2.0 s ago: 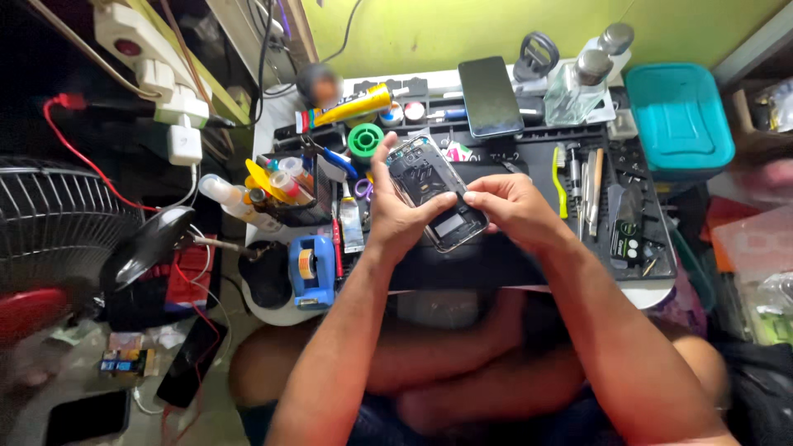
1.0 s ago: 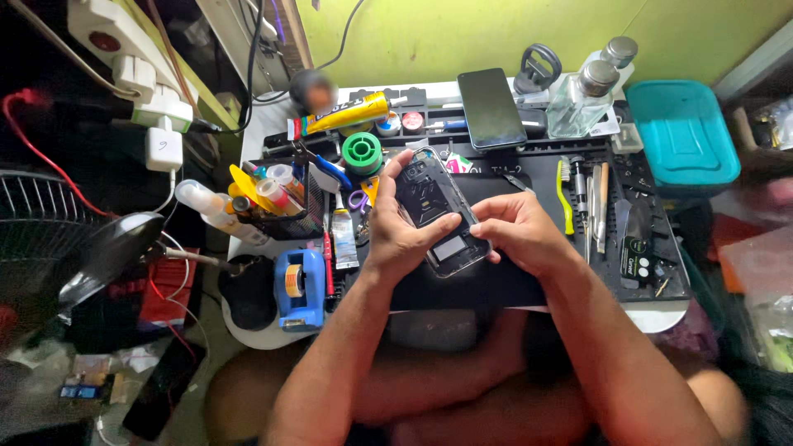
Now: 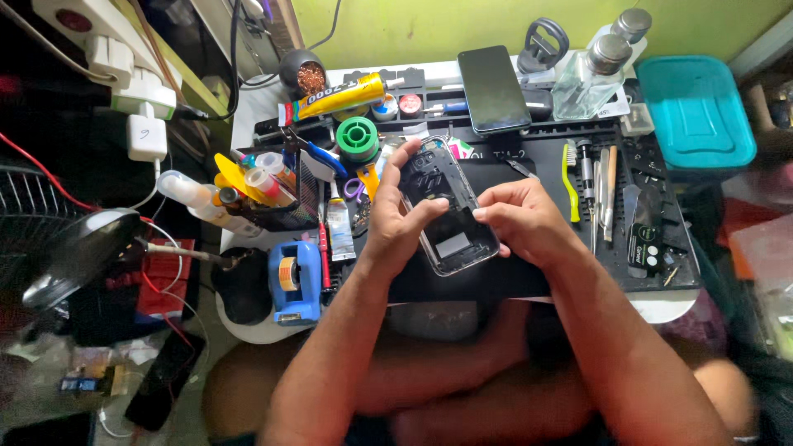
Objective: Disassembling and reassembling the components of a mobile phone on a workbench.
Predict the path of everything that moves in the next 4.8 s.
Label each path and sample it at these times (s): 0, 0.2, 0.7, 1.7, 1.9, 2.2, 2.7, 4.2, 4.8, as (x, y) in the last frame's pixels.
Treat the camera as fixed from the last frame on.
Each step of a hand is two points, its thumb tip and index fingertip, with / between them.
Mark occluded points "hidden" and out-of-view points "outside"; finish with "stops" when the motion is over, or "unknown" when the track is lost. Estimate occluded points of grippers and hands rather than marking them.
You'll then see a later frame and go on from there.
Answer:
smartphone body: (446, 207) (455, 207) (463, 230) (463, 232) (439, 216) (436, 214) (431, 214) (477, 270) (472, 276)
left hand: (443, 200)/(413, 140) (431, 205)/(423, 143) (423, 205)/(411, 137) (422, 197)/(413, 146) (395, 188)/(385, 143) (394, 182)/(381, 134) (377, 171)/(388, 141) (460, 203)/(487, 201) (454, 208)/(484, 199)
right hand: (477, 214)/(470, 221) (487, 191)/(481, 212) (490, 189)/(483, 197) (482, 190)/(480, 201) (529, 158)/(523, 159) (511, 217)/(506, 209) (533, 177)/(535, 161) (508, 210)/(489, 205) (498, 214)/(492, 205)

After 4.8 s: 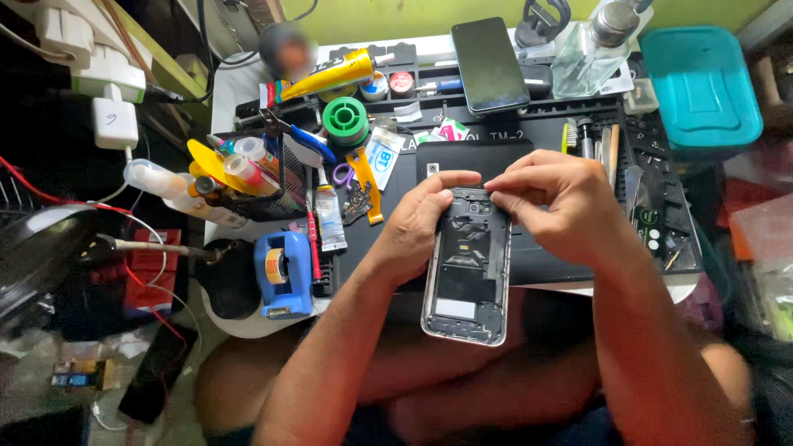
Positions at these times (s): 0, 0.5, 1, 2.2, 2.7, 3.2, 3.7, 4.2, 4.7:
smartphone body: (468, 264) (462, 267) (463, 274) (460, 264) (460, 272) (459, 280) (450, 276) (450, 274) (446, 280)
left hand: (448, 193)/(480, 182) (444, 194)/(465, 182) (451, 196)/(471, 179) (445, 184)/(457, 201) (458, 194)/(471, 188) (467, 212)/(470, 200) (453, 207)/(460, 197) (463, 205)/(464, 194) (477, 216)/(464, 212)
right hand: (495, 198)/(488, 189) (496, 195)/(493, 207) (506, 176)/(493, 201) (502, 203)/(484, 204) (500, 201)/(485, 204) (489, 214)/(477, 216) (497, 211)/(480, 210) (493, 214)/(478, 209) (488, 220)/(472, 216)

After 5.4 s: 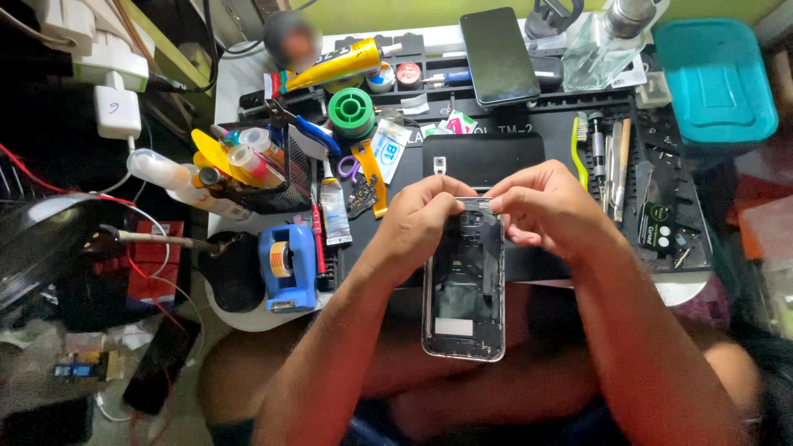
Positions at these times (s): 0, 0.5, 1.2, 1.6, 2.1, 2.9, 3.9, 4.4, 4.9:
smartphone body: (465, 278) (457, 279) (473, 283) (483, 282) (480, 268) (395, 172) (361, 166) stops
left hand: (458, 199)/(475, 194) (452, 204)/(467, 188) (449, 205)/(469, 197) (437, 193)/(457, 184) (444, 205)/(451, 171) (395, 164)/(376, 125) (336, 152)/(335, 133) (336, 155)/(334, 140) (328, 148)/(330, 138)
right hand: (499, 204)/(481, 205) (503, 211)/(479, 208) (492, 207)/(478, 210) (486, 205)/(479, 213) (496, 199)/(494, 206) (568, 138)/(569, 122) (480, 186)/(476, 173) (478, 185)/(481, 183) (477, 186)/(480, 182)

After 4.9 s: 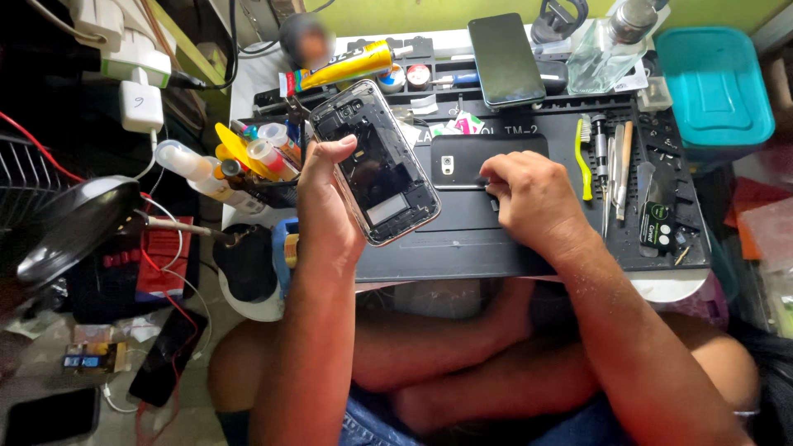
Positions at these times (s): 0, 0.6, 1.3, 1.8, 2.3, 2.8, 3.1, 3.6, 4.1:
smartphone body: (374, 162) (384, 166) (384, 166) (388, 168) (400, 170) (407, 171) (418, 170) (431, 175) (422, 180)
left hand: (347, 145)/(348, 136) (359, 145)/(355, 128) (358, 148)/(356, 134) (364, 149)/(354, 155) (376, 149)/(368, 147) (380, 150)/(371, 154) (377, 148)/(394, 138) (387, 150)/(401, 151) (417, 156)/(423, 140)
right hand: (487, 185)/(490, 181) (499, 174)/(496, 178) (505, 167)/(488, 156) (601, 118)/(587, 124) (584, 136)/(567, 141) (572, 138)/(564, 138) (570, 139)/(569, 134) (574, 135)/(570, 131) (571, 134)/(584, 125)

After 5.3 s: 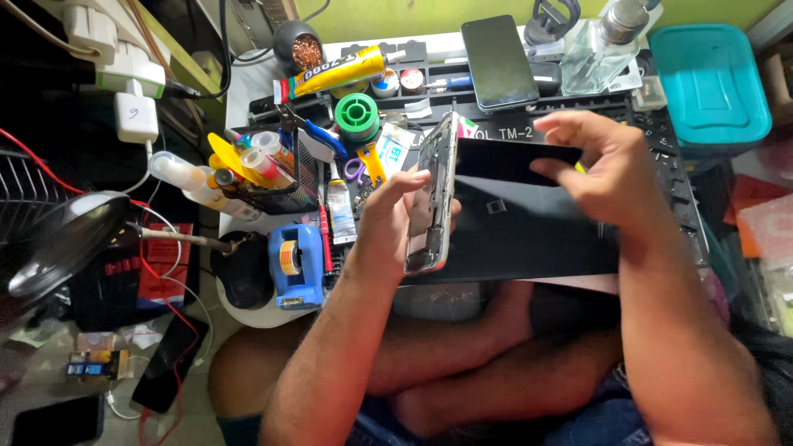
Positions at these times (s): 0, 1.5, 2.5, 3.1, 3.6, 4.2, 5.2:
smartphone body: (431, 196) (441, 186) (446, 186) (452, 208) (463, 220) (471, 241) (445, 202)
gold phone back cover with black inner side: (514, 162) (441, 184) (446, 183) (451, 207) (462, 219) (470, 238) (445, 200)
left hand: (422, 178)/(445, 171) (378, 152)/(431, 121) (420, 159)/(420, 125) (425, 184)/(413, 144) (437, 194)/(434, 159) (465, 226)/(461, 175) (436, 185)/(419, 141)
right hand: (534, 166)/(538, 127) (448, 255)/(417, 223) (444, 265)/(425, 227) (473, 185)/(486, 135) (471, 194)/(479, 148) (483, 216)/(494, 160) (471, 215)/(462, 187)

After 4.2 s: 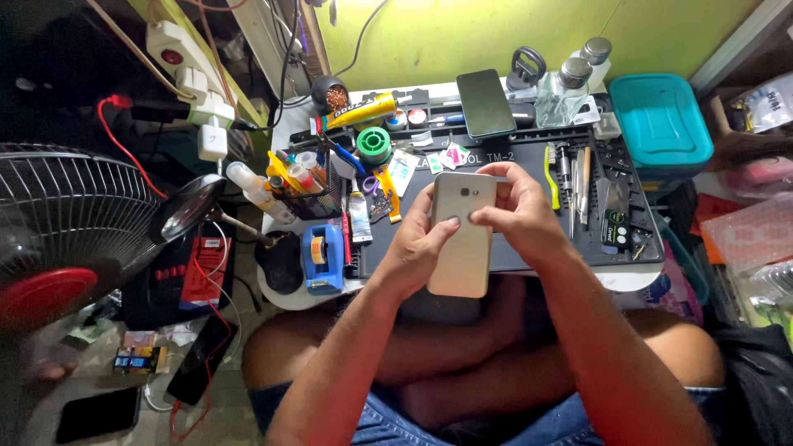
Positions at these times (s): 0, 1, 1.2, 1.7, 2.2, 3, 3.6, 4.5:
smartphone body: (461, 234) (441, 205) (441, 205) (452, 187) (414, 201) (419, 215) (432, 224) (428, 186)
gold phone back cover with black inner side: (461, 234) (441, 205) (441, 205) (449, 181) hidden hidden hidden hidden
small SIM card tray: hidden hidden hidden hidden (483, 214) (475, 206) (477, 176) (456, 227)
left hand: (455, 220)/(452, 184) (434, 191)/(420, 159) (436, 193)/(420, 158) (448, 188)/(443, 181) (414, 191)/(414, 175) (430, 208)/(423, 193) (461, 237)/(435, 183) (397, 167)/(379, 152)
right hand: (470, 215)/(478, 173) (461, 214)/(454, 194) (461, 214)/(455, 194) (458, 199)/(458, 200) (494, 196)/(487, 181) (479, 210)/(480, 204) (482, 171)/(479, 165) (460, 225)/(464, 228)

